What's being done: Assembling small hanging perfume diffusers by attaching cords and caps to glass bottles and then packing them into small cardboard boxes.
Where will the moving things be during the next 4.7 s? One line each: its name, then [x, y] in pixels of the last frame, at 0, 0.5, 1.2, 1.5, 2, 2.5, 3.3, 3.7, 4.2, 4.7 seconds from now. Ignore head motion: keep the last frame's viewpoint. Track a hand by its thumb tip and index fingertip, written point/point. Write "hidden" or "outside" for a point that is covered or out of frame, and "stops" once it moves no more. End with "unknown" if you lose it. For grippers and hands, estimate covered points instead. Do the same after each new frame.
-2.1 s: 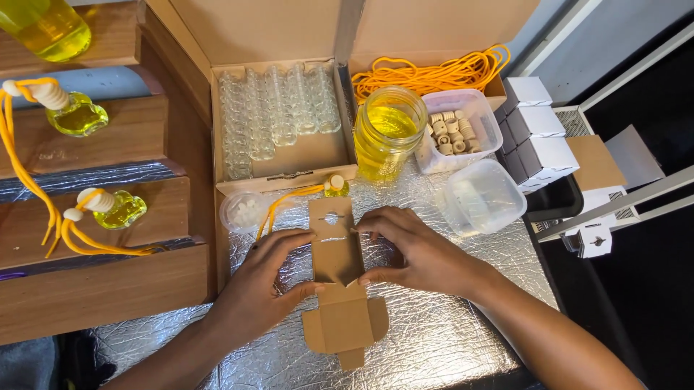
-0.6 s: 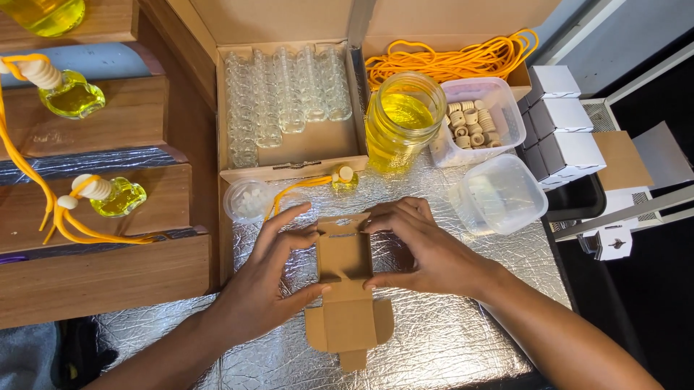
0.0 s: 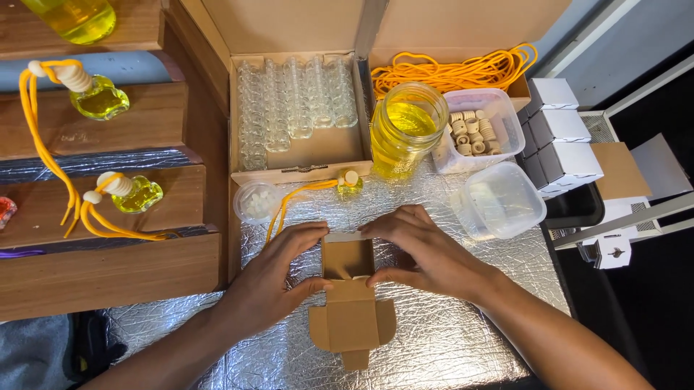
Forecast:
small folding cardboard box: [349, 278] [350, 286] [352, 288] [351, 285] [350, 284] [350, 286] [362, 287] [351, 291] [354, 283] [358, 277]
left hand: [328, 283]/[327, 232] [329, 292]/[333, 239] [332, 295]/[327, 236] [329, 287]/[325, 237] [328, 287]/[326, 239] [330, 292]/[328, 240] [342, 319]/[319, 291] [330, 323]/[323, 278] [337, 346]/[347, 282] [343, 339]/[340, 266]
right hand: [372, 289]/[362, 239] [371, 295]/[357, 260] [378, 298]/[379, 240] [373, 293]/[371, 256] [368, 294]/[355, 256] [367, 291]/[352, 247] [374, 334]/[364, 268] [373, 319]/[354, 250] [387, 306]/[387, 263] [376, 334]/[380, 277]

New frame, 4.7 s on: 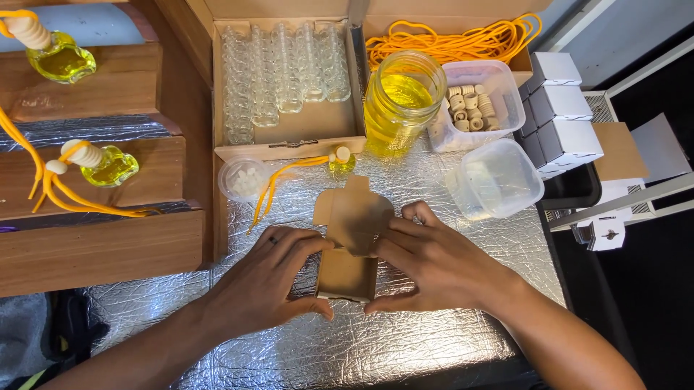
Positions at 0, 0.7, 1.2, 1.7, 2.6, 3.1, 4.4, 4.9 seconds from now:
small folding cardboard box: [349, 257] [348, 254] [344, 256] [342, 258] [340, 245] [339, 243] [337, 236] [343, 225]
yellow diffuser bottle with orange cord: [342, 160] [342, 160] [342, 160] [342, 160] [342, 160] [342, 160] [382, 158] [364, 296]
left hand: [333, 319]/[331, 246] [330, 316]/[337, 251] [327, 307]/[330, 245] [325, 297]/[311, 225] [321, 281]/[314, 220] [306, 277]/[303, 225] [315, 269]/[286, 253] [325, 260]/[291, 231]
right hand: [366, 314]/[372, 257] [372, 315]/[372, 230] [368, 309]/[372, 215] [365, 292]/[372, 232] [365, 279]/[360, 220] [373, 225]/[366, 199] [385, 177]/[384, 158] [386, 310]/[387, 298]

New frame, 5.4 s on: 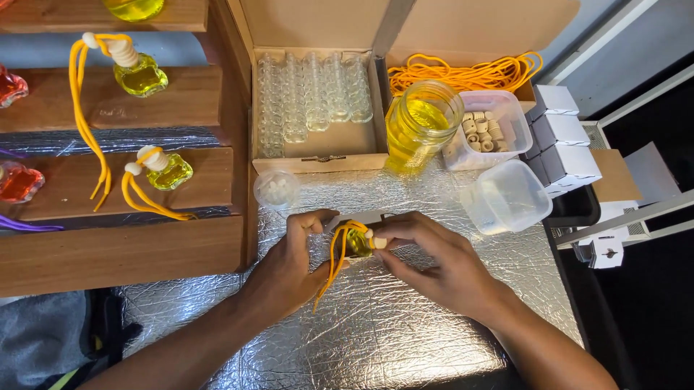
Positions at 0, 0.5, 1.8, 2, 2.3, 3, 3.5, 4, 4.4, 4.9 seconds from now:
left hand: [342, 268]/[318, 233] [342, 270]/[321, 227] [325, 265]/[318, 257] [332, 265]/[330, 254] [336, 268]/[332, 255] [337, 268]/[331, 259] [333, 270]/[323, 264] [336, 275]/[348, 236] [337, 277]/[353, 240] [346, 272]/[347, 239]
right hand: [382, 261]/[376, 237] [369, 253]/[366, 240] [367, 258]/[358, 231] [367, 256]/[363, 239] [366, 257]/[366, 240] [369, 274]/[348, 245] [371, 270]/[353, 247] [363, 270]/[338, 264] [363, 270]/[337, 267] [369, 258]/[359, 257]

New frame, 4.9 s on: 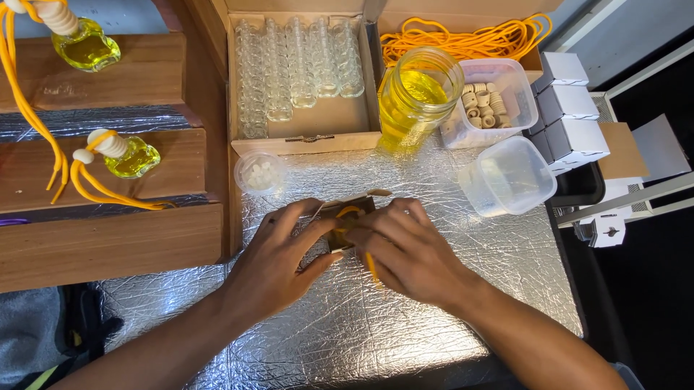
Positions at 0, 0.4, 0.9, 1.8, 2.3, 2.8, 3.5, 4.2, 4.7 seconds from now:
left hand: [337, 259]/[337, 224] [337, 258]/[339, 219] [336, 259]/[329, 221] [334, 260]/[333, 235] [338, 259]/[326, 243] [336, 259]/[345, 224] [337, 258]/[326, 250] [339, 257]/[341, 225] [338, 258]/[342, 224]
right hand: [361, 245]/[349, 244] [364, 236]/[352, 223] [367, 242]/[356, 222] [365, 238]/[351, 228] [364, 245]/[352, 226] [365, 237]/[354, 226] [373, 246]/[365, 238] [376, 245]/[354, 237] [371, 246]/[344, 236]

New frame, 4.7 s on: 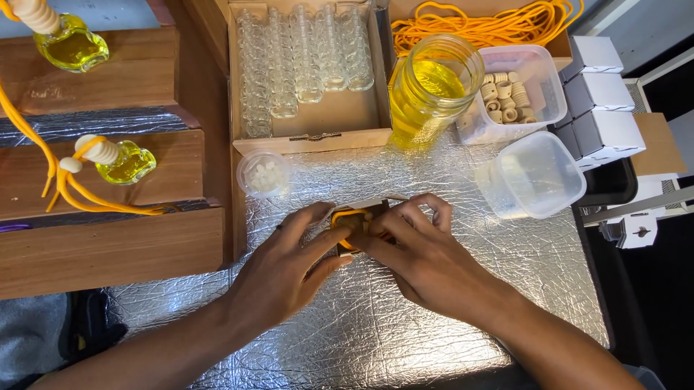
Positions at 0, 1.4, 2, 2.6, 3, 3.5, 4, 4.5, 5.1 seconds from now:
left hand: [345, 264]/[349, 228] [343, 264]/[354, 226] [342, 264]/[353, 228] [344, 263]/[347, 233] [345, 262]/[348, 233] [344, 264]/[351, 230] [345, 262]/[349, 234] [343, 261]/[343, 234] [346, 263]/[332, 236]
right hand: [380, 251]/[351, 242] [349, 264]/[349, 223] [353, 265]/[351, 252] [411, 245]/[422, 254] [408, 241]/[401, 236] [376, 252]/[369, 236] [386, 249]/[387, 240] [387, 254]/[393, 243] [406, 226]/[405, 222]

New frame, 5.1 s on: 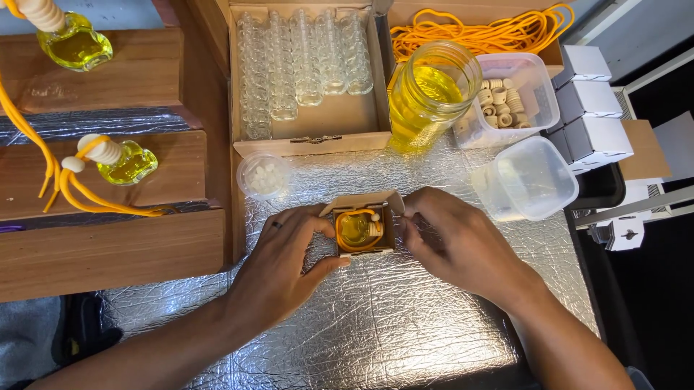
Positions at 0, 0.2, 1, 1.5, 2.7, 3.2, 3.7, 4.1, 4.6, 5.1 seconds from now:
yellow diffuser bottle with orange cord: [359, 229] [359, 229] [359, 234] [360, 233] [360, 232] [359, 233] [347, 250] hidden hidden hidden
left hand: [346, 265]/[332, 238] [343, 265]/[311, 246] [345, 267]/[339, 227] [347, 269]/[322, 211] [348, 268]/[342, 225] stops
right hand: [407, 228]/[406, 225] [403, 233]/[398, 224] [403, 231]/[383, 210] [402, 221]/[391, 192] [403, 211]/[402, 190] [397, 222]/[393, 204] [391, 252]/[383, 233] [380, 271]/[372, 234] [381, 264]/[370, 241] [380, 264]/[370, 247]

